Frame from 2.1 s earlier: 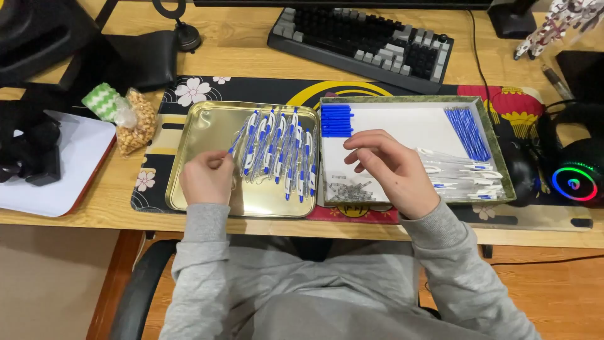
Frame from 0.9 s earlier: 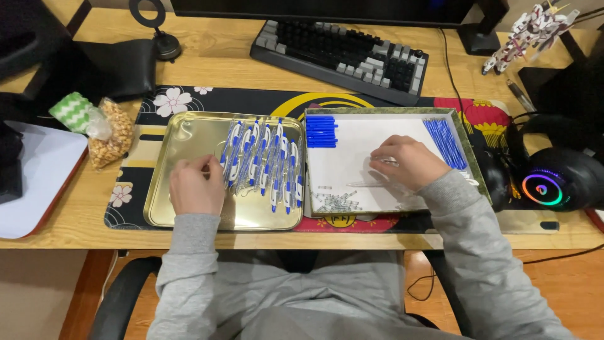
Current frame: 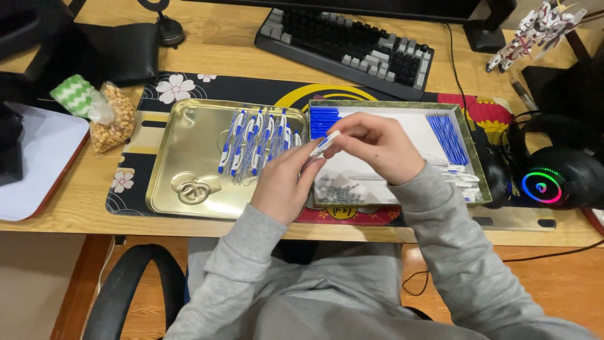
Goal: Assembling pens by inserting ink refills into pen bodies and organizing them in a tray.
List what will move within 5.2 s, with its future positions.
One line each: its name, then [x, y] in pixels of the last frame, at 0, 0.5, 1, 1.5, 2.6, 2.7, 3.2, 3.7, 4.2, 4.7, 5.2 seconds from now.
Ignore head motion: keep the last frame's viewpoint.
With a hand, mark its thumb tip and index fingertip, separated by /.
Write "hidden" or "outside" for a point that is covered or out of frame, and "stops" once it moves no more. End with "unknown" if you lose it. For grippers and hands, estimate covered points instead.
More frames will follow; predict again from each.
clear pen barrel with white clip: [315, 153] [290, 152] [303, 160] [302, 166] [301, 162] [301, 162] [302, 162] [303, 162] [303, 176] [304, 183] [302, 174]
thin blue ink refill: hidden hidden hidden hidden hidden hidden hidden [411, 126] [403, 138] [395, 146] [355, 154]
left hand: [323, 161]/[324, 140] [296, 160]/[296, 151] [306, 162]/[318, 141] [308, 167]/[318, 148] [308, 163]/[313, 147] [308, 163]/[313, 147] [308, 162]/[313, 146] [310, 162]/[317, 146] [325, 175]/[317, 169] [325, 181]/[321, 177] [321, 168]/[323, 168]
right hand: [333, 141]/[325, 132] [321, 179]/[321, 174] [323, 150]/[321, 147] [322, 148]/[322, 149] [411, 125]/[424, 121] [412, 125]/[423, 121] [408, 132]/[419, 129] [407, 132]/[411, 128] [410, 144]/[410, 144] [402, 150]/[404, 148] [358, 160]/[355, 151]

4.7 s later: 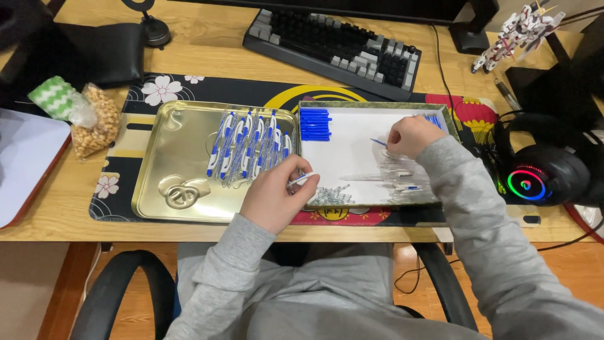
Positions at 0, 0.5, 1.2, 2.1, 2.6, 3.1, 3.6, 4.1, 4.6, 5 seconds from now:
clear pen barrel with white clip: [294, 183] [295, 173] [302, 180] [286, 177] [293, 174] [300, 167] [299, 171] [303, 172] [298, 178] [282, 179]
thin blue ink refill: [384, 144] [345, 153] [323, 175] hidden hidden hidden hidden hidden hidden hidden
blue plastic pen plunger: hidden hidden hidden [316, 141] [324, 138] [336, 157] [332, 154] [331, 154] [321, 161] [305, 166]
left hand: [316, 181]/[311, 178] [311, 168]/[313, 168] [317, 181]/[320, 174] [310, 171]/[306, 165] [311, 170]/[312, 162] [310, 166]/[313, 158] [315, 170]/[313, 163] [317, 172]/[315, 164] [313, 173]/[310, 163] [305, 172]/[304, 163]
right hand: [391, 149]/[394, 147] [349, 159]/[345, 150] [334, 173]/[327, 163] [323, 146]/[321, 140] [329, 137]/[322, 119] [330, 146]/[325, 126] [322, 158]/[316, 156] [327, 161]/[322, 152] [330, 154]/[337, 150] [314, 158]/[311, 169]

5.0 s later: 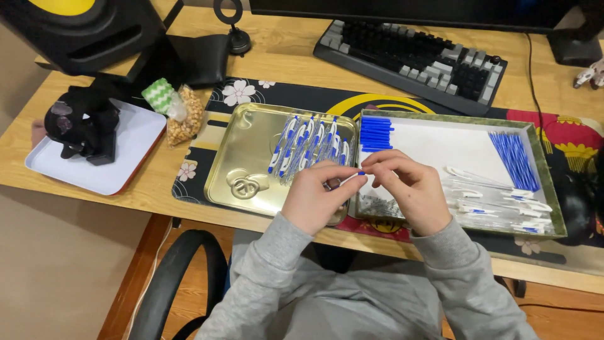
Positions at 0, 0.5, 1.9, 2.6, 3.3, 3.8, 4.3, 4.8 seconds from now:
clear pen barrel with white clip: [340, 183] [353, 181] [277, 134] [275, 142] stops
clear pen barrel with white clip: hidden hidden hidden hidden [465, 180] [466, 175] [421, 156] [341, 158]
left hand: [361, 180]/[360, 171] [369, 185]/[366, 169] [278, 138]/[277, 138] [292, 142]/[280, 131] outside outside [404, 183]/[400, 156] [341, 170]/[348, 157]
right hand: [371, 168]/[367, 178] [398, 161]/[379, 157] [417, 171]/[415, 165] [435, 179]/[435, 172] [455, 171]/[457, 168] [458, 168]/[454, 166] [433, 147]/[437, 141] [362, 188]/[363, 178]

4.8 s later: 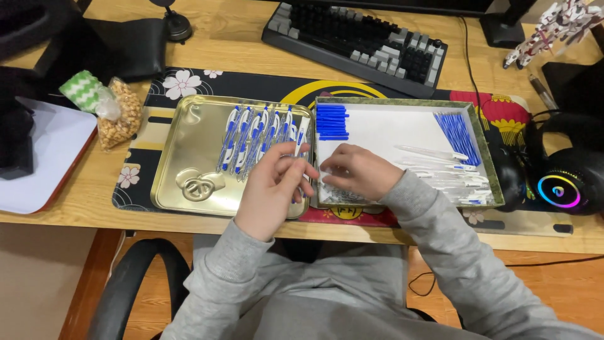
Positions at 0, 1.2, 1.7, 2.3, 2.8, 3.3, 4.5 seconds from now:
clear pen barrel with white clip: [298, 149] [316, 162] [310, 166] [318, 184] [315, 186] [318, 186] [323, 187]
left hand: [299, 161]/[305, 147] [317, 172]/[326, 166] [311, 175]/[314, 150] [330, 182]/[334, 174] [331, 185]/[332, 170] [335, 184]/[335, 173] [336, 189]/[338, 171]
right hand: [323, 177]/[323, 167] [332, 185]/[330, 182] [331, 188]/[332, 184] [341, 169]/[337, 160] [331, 170]/[333, 164] [357, 140]/[356, 143] [444, 135]/[448, 130]

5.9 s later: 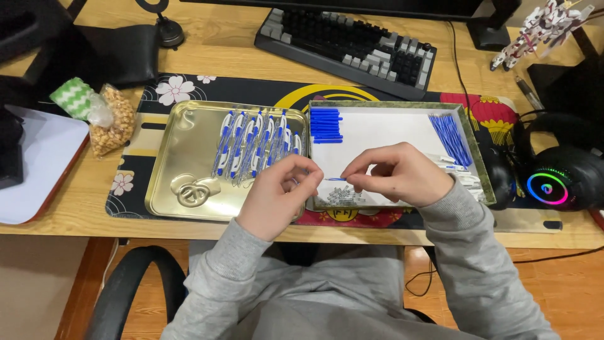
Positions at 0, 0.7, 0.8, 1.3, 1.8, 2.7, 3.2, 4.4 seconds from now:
clear pen barrel with white clip: [300, 181] [306, 204] [305, 204] [310, 201] [302, 199] [298, 183] [311, 187] [297, 189]
thin blue ink refill: [343, 179] [335, 196] [334, 195] hidden hidden hidden hidden hidden
blue plastic pen plunger: hidden hidden hidden hidden [323, 134] [340, 152] [347, 164] [327, 166]
left hand: [318, 178]/[320, 174] [326, 199]/[329, 194] [327, 199]/[328, 193] [332, 197]/[332, 194] [322, 194]/[323, 189] [317, 179]/[315, 175] [327, 183]/[330, 180] [318, 179]/[319, 172]
right hand: [354, 181]/[344, 179] [350, 197]/[347, 195] [347, 195]/[345, 195] [312, 160]/[312, 166] [322, 140]/[324, 132] [338, 150]/[326, 148] [338, 171]/[332, 167] [333, 158]/[339, 151]

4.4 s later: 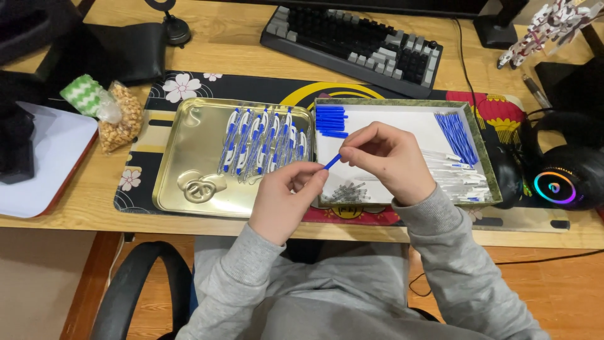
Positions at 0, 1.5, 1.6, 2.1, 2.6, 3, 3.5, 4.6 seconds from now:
clear pen barrel with white clip: [304, 183] [206, 156] [169, 151] [198, 137] [218, 139] stops
blue plastic pen plunger: [333, 161] hidden [128, 114] [178, 154] hidden hidden hidden hidden
clear pen barrel with white clip: hidden hidden hidden hidden hidden [411, 154] [412, 154] [304, 142]
left hand: [324, 174]/[325, 168] [183, 118]/[189, 117] [136, 114]/[142, 117] [189, 154]/[180, 145] [219, 160]/[217, 153] [219, 157]/[218, 154] [223, 140]/[225, 135] [291, 165]/[295, 152]
right hand: [340, 154]/[345, 147] [364, 151]/[344, 130] [365, 151]/[345, 133] [356, 159]/[340, 148] [362, 154]/[358, 143] [390, 148]/[393, 142] [406, 158]/[405, 152] [320, 171]/[319, 159]

